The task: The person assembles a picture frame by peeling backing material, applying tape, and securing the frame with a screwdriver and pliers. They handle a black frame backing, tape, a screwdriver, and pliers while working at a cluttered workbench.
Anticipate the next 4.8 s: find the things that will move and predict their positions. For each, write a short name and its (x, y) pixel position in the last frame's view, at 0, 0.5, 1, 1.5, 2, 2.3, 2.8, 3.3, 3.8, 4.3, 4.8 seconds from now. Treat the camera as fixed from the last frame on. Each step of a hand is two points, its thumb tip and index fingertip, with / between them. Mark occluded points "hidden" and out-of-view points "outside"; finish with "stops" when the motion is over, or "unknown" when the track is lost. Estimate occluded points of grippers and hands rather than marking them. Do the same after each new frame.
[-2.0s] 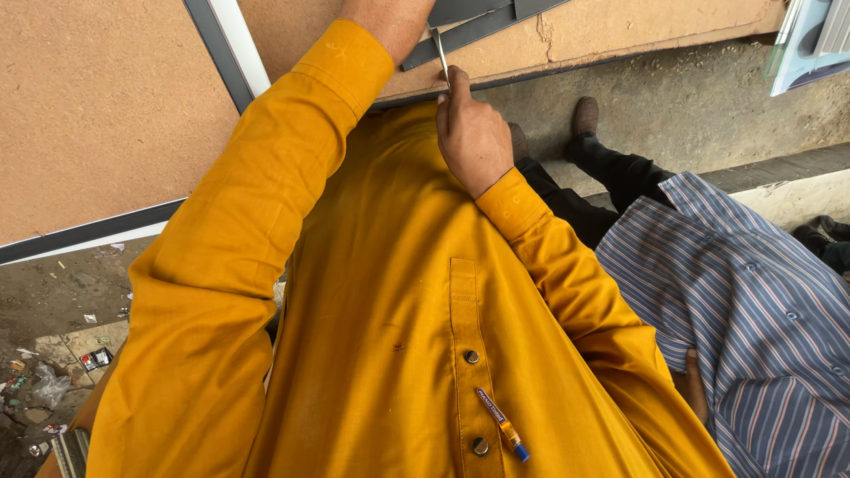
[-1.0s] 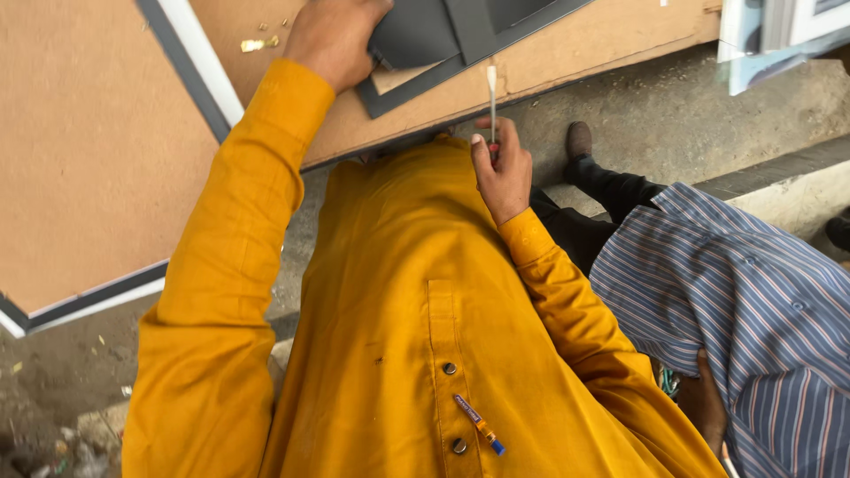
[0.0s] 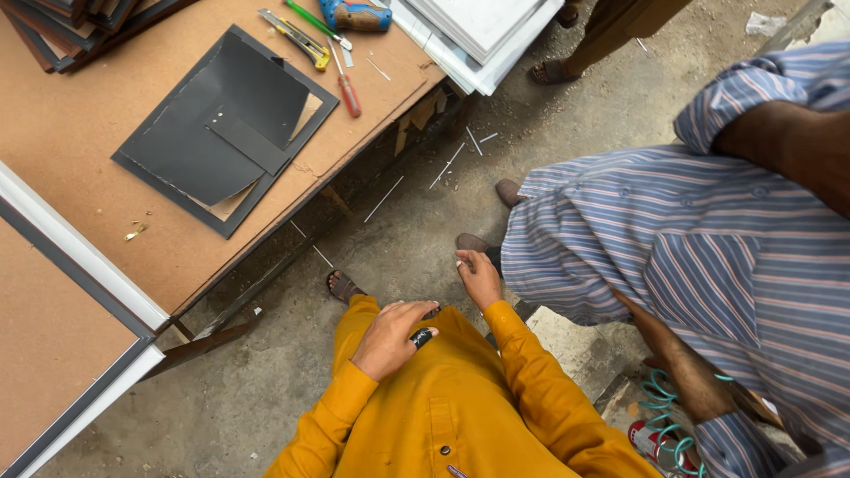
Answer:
teal and black cutting pliers: hidden hidden (735, 354) (735, 354) (735, 354) (753, 362) (782, 375) (643, 353) (438, 321) (374, 241) (342, 178)
left hand: (434, 332)/(434, 304) (519, 433)/(537, 411) (521, 430)/(530, 409) (494, 398)/(494, 375) (492, 395)/(493, 373) (494, 395)/(491, 373) (485, 395)/(484, 375) (450, 396)/(453, 378) (402, 316)/(430, 341) (352, 265)/(359, 268) (338, 202)/(327, 202)
right hand: (457, 259)/(457, 248) (545, 387)/(547, 379) (663, 419)/(691, 420) (731, 346)/(751, 344) (746, 356)/(751, 348) (738, 351)/(738, 345) (794, 381)/(798, 373) unknown

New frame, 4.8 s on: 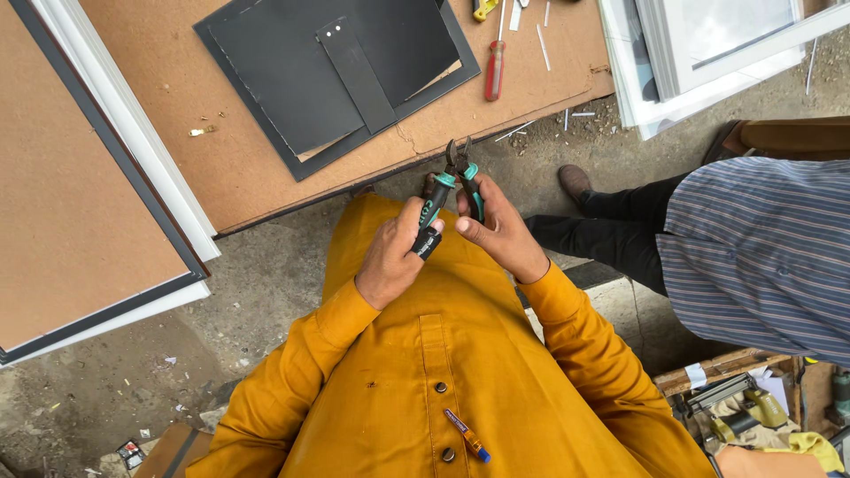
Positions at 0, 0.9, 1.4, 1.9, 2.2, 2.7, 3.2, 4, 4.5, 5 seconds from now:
black picture frame with stand backing: (337, 56) (332, 59) (334, 62) (331, 66) (332, 65) (332, 70) (333, 74) (332, 62) (325, 54) (333, 60)
teal and black cutting pliers: (452, 189) (518, 126) (478, 98) (483, 105) (464, 136) (490, 68) (488, 63) (469, 112) (805, 188) (464, 63)
left hand: (439, 226)/(426, 217) (420, 128)/(414, 68) (419, 96)/(395, 53) (420, 95)/(399, 62) (419, 95)/(400, 62) (420, 93)/(400, 62) (420, 95)/(400, 62) (421, 98)/(401, 58) (335, 97)/(307, 68) (301, 141)/(294, 132)
right hand: (453, 225)/(454, 185) (495, 163)/(502, 123) (494, 131)/(503, 97) (490, 126)/(499, 112) (485, 153)/(490, 121) (518, 86)/(517, 53) (515, 70)/(516, 46) (494, 125)/(491, 104) (757, 165)/(789, 158) (453, 98)/(451, 75)

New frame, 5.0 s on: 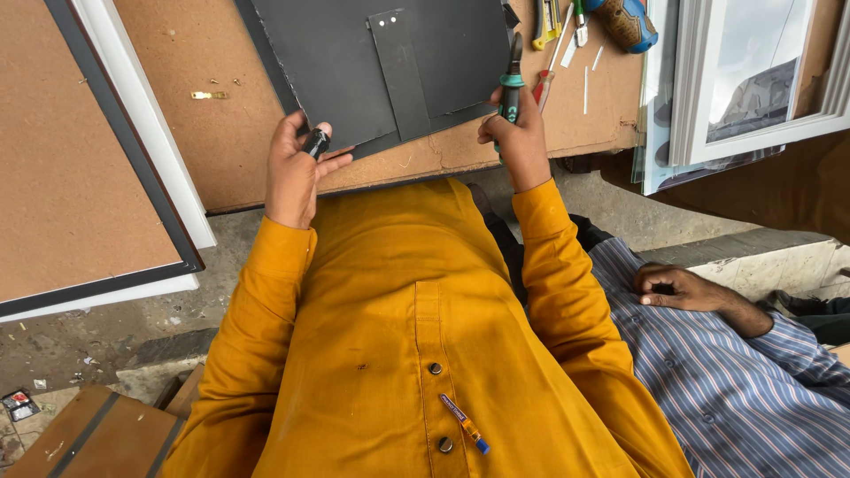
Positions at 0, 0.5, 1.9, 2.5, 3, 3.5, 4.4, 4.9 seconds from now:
black picture frame with stand backing: (379, 46) (386, 62) (383, 80) (385, 62) hidden hidden (366, 89) (359, 90)
teal and black cutting pliers: (511, 86) (472, 116) (463, 135) (463, 175) (474, 138) (502, 113) (433, 157) (440, 154)
left hand: (324, 127)/(315, 113) (373, 130)/(372, 131) (361, 98)/(394, 128) (382, 109)/(392, 126) unknown
right hand: (493, 120)/(496, 95) (455, 144)/(452, 119) (472, 157)/(478, 145) (478, 201)/(482, 173) (457, 172)/(458, 142) (483, 153)/(488, 119) (452, 185)/(457, 160) (456, 180)/(460, 149)

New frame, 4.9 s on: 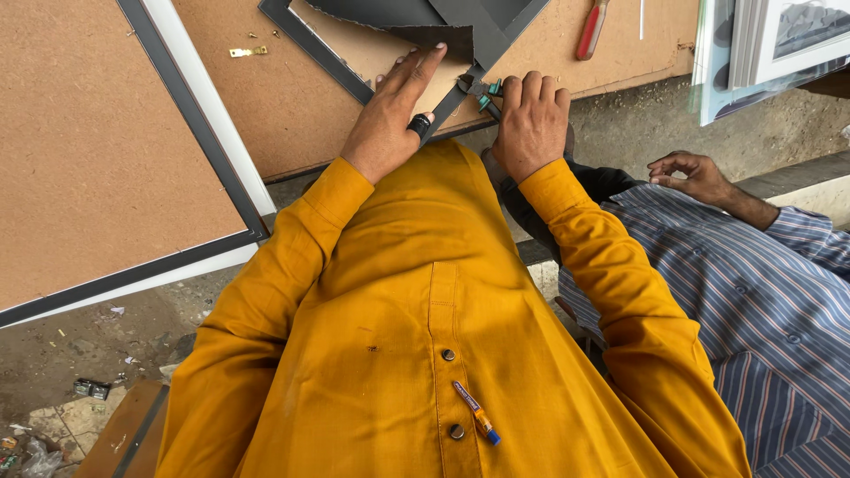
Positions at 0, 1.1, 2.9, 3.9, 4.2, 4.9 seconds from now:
black picture frame with stand backing: (405, 29) (405, 34) (410, 46) (422, 44) (427, 55) (429, 59)
teal and black cutting pliers: (489, 97) (466, 156) (519, 79) (548, 133) (508, 155) (495, 142)
left hand: (422, 115)/(440, 46) (401, 109)/(440, 44) (308, 22)/(289, 6) (377, 136)/(378, 92) (386, 111)/(380, 95) (384, 118)/(388, 94)
right hand: (507, 124)/(512, 88) (491, 180)/(487, 146) (489, 115)/(495, 85) (533, 156)/(546, 125) (515, 183)/(528, 152) (508, 170)/(520, 154)

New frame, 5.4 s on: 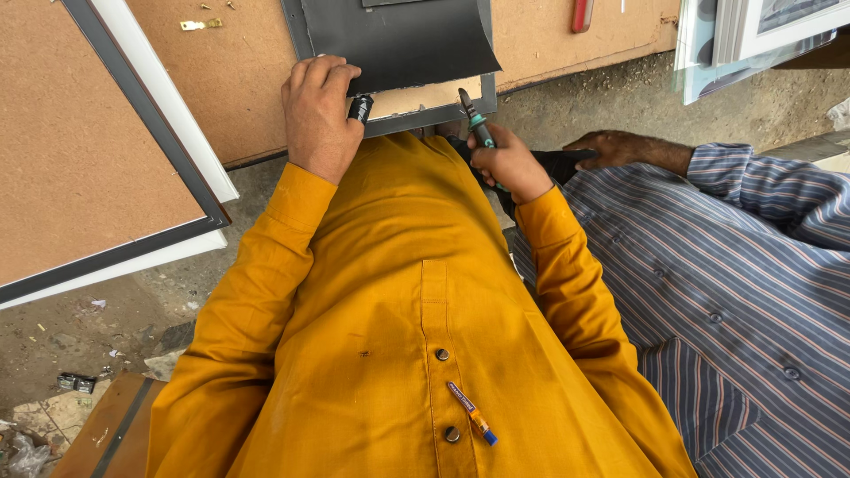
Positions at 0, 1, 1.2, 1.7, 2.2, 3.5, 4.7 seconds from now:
black picture frame with stand backing: (393, 29) (405, 43) (409, 52) (401, 26) (409, 30) outside outside
teal and black cutting pliers: (477, 123) (448, 137) (441, 127) (445, 142) (425, 140) (468, 147) outside
left hand: (353, 100)/(355, 73) (377, 93)/(369, 84) (379, 93)/(368, 85) (379, 86)/(368, 80) (390, 88)/(379, 81) outside (269, 100)/(218, 70)
right hand: (473, 161)/(473, 149) (462, 160)/(474, 139) (458, 155)/(465, 138) (449, 177)/(455, 153) (443, 174)/(446, 141) (457, 177)/(454, 152) outside

